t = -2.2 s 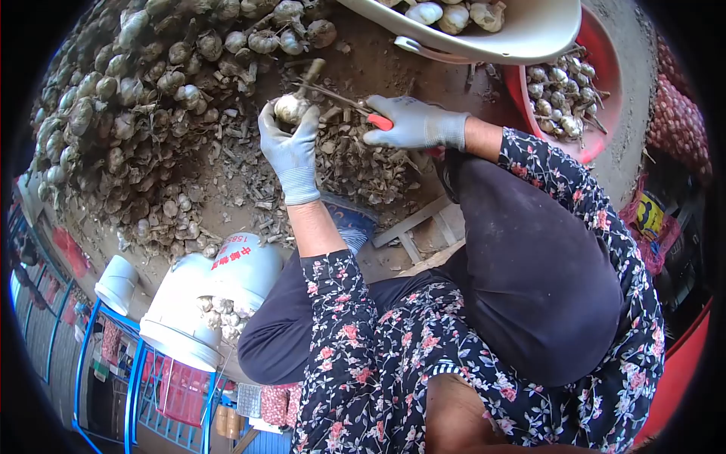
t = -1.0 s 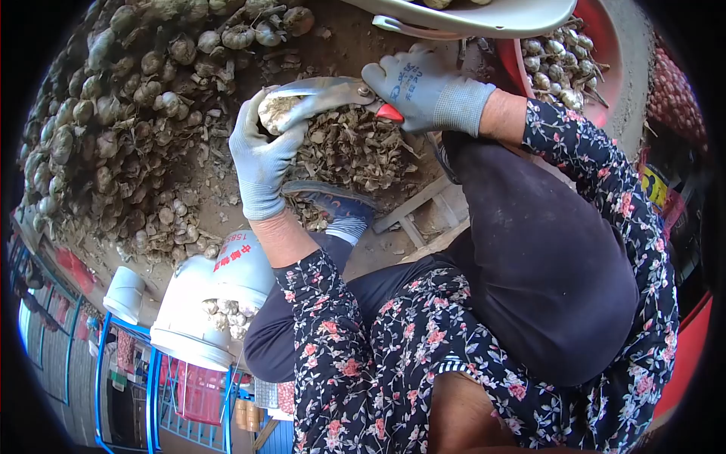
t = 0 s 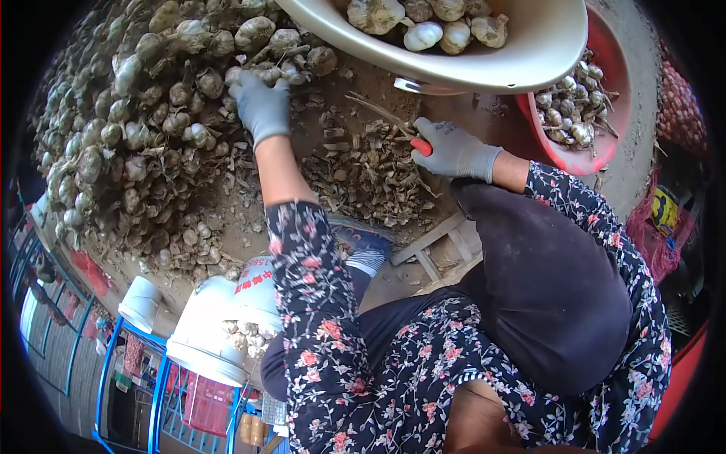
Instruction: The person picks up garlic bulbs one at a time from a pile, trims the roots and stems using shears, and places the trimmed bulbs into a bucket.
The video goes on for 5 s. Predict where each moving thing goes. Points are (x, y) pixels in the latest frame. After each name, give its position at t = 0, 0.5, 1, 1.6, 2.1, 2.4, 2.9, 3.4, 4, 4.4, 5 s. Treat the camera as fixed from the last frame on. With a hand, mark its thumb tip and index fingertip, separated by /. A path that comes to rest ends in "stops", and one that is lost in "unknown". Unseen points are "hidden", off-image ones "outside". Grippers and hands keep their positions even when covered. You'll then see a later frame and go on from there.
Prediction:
red-handled shears: (405, 128) (381, 119) (375, 123) (397, 136) (410, 151) (383, 138) (405, 123) (388, 124) (388, 127) (403, 145) (403, 145)
garlic bulb: (265, 75) (294, 117) (308, 118) (324, 149) (301, 147) (325, 134) hidden hidden hidden hidden hidden
garlic bulb: (294, 72) (294, 72) (294, 72) (294, 72) (294, 72) (294, 72) (302, 72) (322, 118) (323, 128) (309, 134) (293, 161)
left hand: (281, 79)/(246, 75) (307, 131)/(279, 106) (336, 136)/(292, 106) (346, 162)/(326, 127) (295, 166)/(292, 126) (316, 131)/(322, 117) (309, 80)/(290, 60) (346, 125)/(308, 101) (352, 130)/(315, 107) (302, 136)/(305, 113) (306, 160)/(282, 145)
right hand: (416, 151)/(426, 138) (397, 142)/(408, 119) (404, 149)/(396, 108) (423, 154)/(419, 128) (418, 185)/(425, 173) (383, 175)/(404, 174) (408, 154)/(418, 149) (403, 144)/(409, 116) (405, 153)/(410, 130) (405, 177)/(416, 167) (407, 169)/(418, 157)

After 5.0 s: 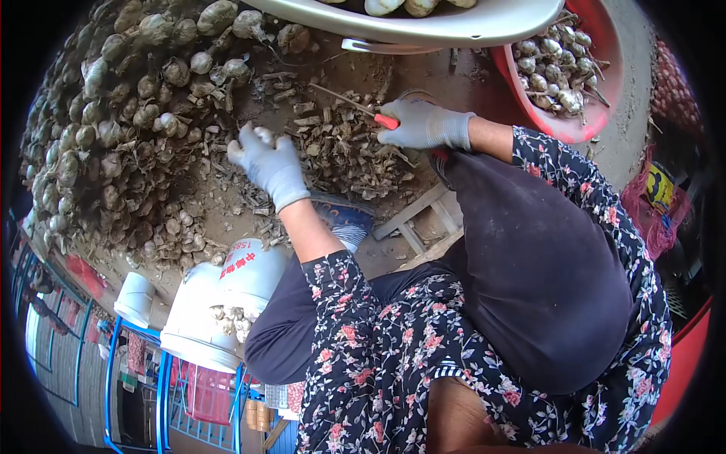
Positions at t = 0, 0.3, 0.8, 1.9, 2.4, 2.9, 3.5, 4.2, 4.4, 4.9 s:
red-handled shears: (372, 113) (351, 79) (407, 86) (361, 107) (387, 107) (366, 106) (374, 117) (370, 123) (379, 117) (385, 111)
brownish garlic bulb: (294, 37) (293, 38) (293, 39) (291, 89) (277, 112) (292, 114) (300, 120) (314, 139) (299, 122) hidden
left hand: (273, 137)/(248, 124) (216, 3)/outside (313, 41)/(277, 41) (313, 96)/(276, 79) (293, 119)/(267, 91) (324, 119)/(285, 88) (321, 123)/(297, 97) (330, 150)/(322, 121) (327, 135)/(305, 102) (249, 75)/(227, 62)
right hand: (378, 138)/(390, 125) (369, 103)/(374, 86) (419, 110)/(430, 97) (363, 131)/(379, 109) (396, 128)/(399, 98) (387, 124)/(379, 84) (402, 138)/(397, 109) (394, 136)/(387, 110) (392, 133)/(397, 114) (399, 127)/(411, 113)

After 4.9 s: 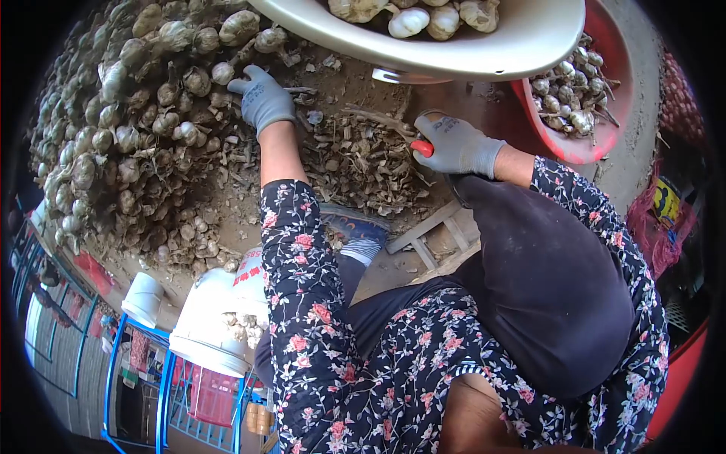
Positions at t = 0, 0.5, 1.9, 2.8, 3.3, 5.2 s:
red-handled shears: (405, 132) (404, 126) (388, 122) (408, 123) (408, 124) (384, 136)
garlic bulb: (252, 83) (264, 117) (295, 133) (318, 148) (291, 129) hidden
left hand: (271, 88)/(248, 74) (291, 128)/(267, 116) (323, 145)/(297, 112) (333, 164)/(322, 125) (290, 132)/(283, 118) (273, 108)/(264, 109)
right hand: (418, 149)/(429, 134) (417, 144)/(425, 127) (411, 137)/(404, 105) (418, 145)/(424, 124) (415, 143)/(422, 121) (409, 159)/(401, 134)

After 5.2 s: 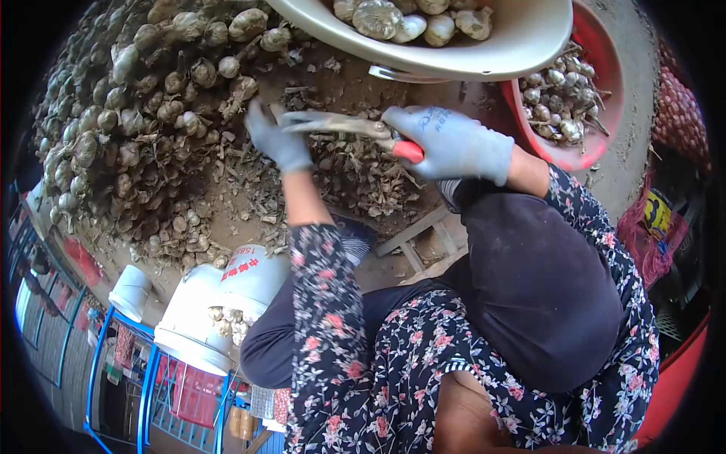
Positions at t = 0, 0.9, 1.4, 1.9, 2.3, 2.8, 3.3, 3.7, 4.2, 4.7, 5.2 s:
red-handled shears: (378, 132) (363, 116) (378, 111) (375, 118) (394, 133) (390, 129) (385, 117) (373, 116) (389, 117) (379, 123) (389, 116)
garlic bulb: (229, 67) (293, 116) (312, 126) (321, 117) (305, 119) (304, 65) hidden hidden hidden hidden hidden
small white garlic bulb: hidden (269, 90) (269, 90) (269, 90) (269, 90) (278, 88) (285, 86) (305, 104) (308, 105) (317, 115) (321, 106)
left hand: (274, 103)/(265, 104) (321, 122)/(279, 93) (330, 128)/(315, 108) (342, 128)/(317, 104) (319, 123)/(300, 107) (280, 78)/(271, 47) (295, 95)/(281, 78) (331, 115)/(302, 92) (330, 105)/(311, 90) (301, 103)/(311, 97) (308, 93)/(318, 86)
right hand: (401, 155)/(394, 131) (388, 137)/(381, 99) (392, 140)/(400, 116) (397, 135)/(392, 109) (395, 163)/(406, 144) (392, 158)/(412, 159) (393, 140)/(405, 126) (384, 134)/(394, 109) (402, 136)/(411, 120) (379, 157)/(394, 144) (388, 151)/(403, 152)

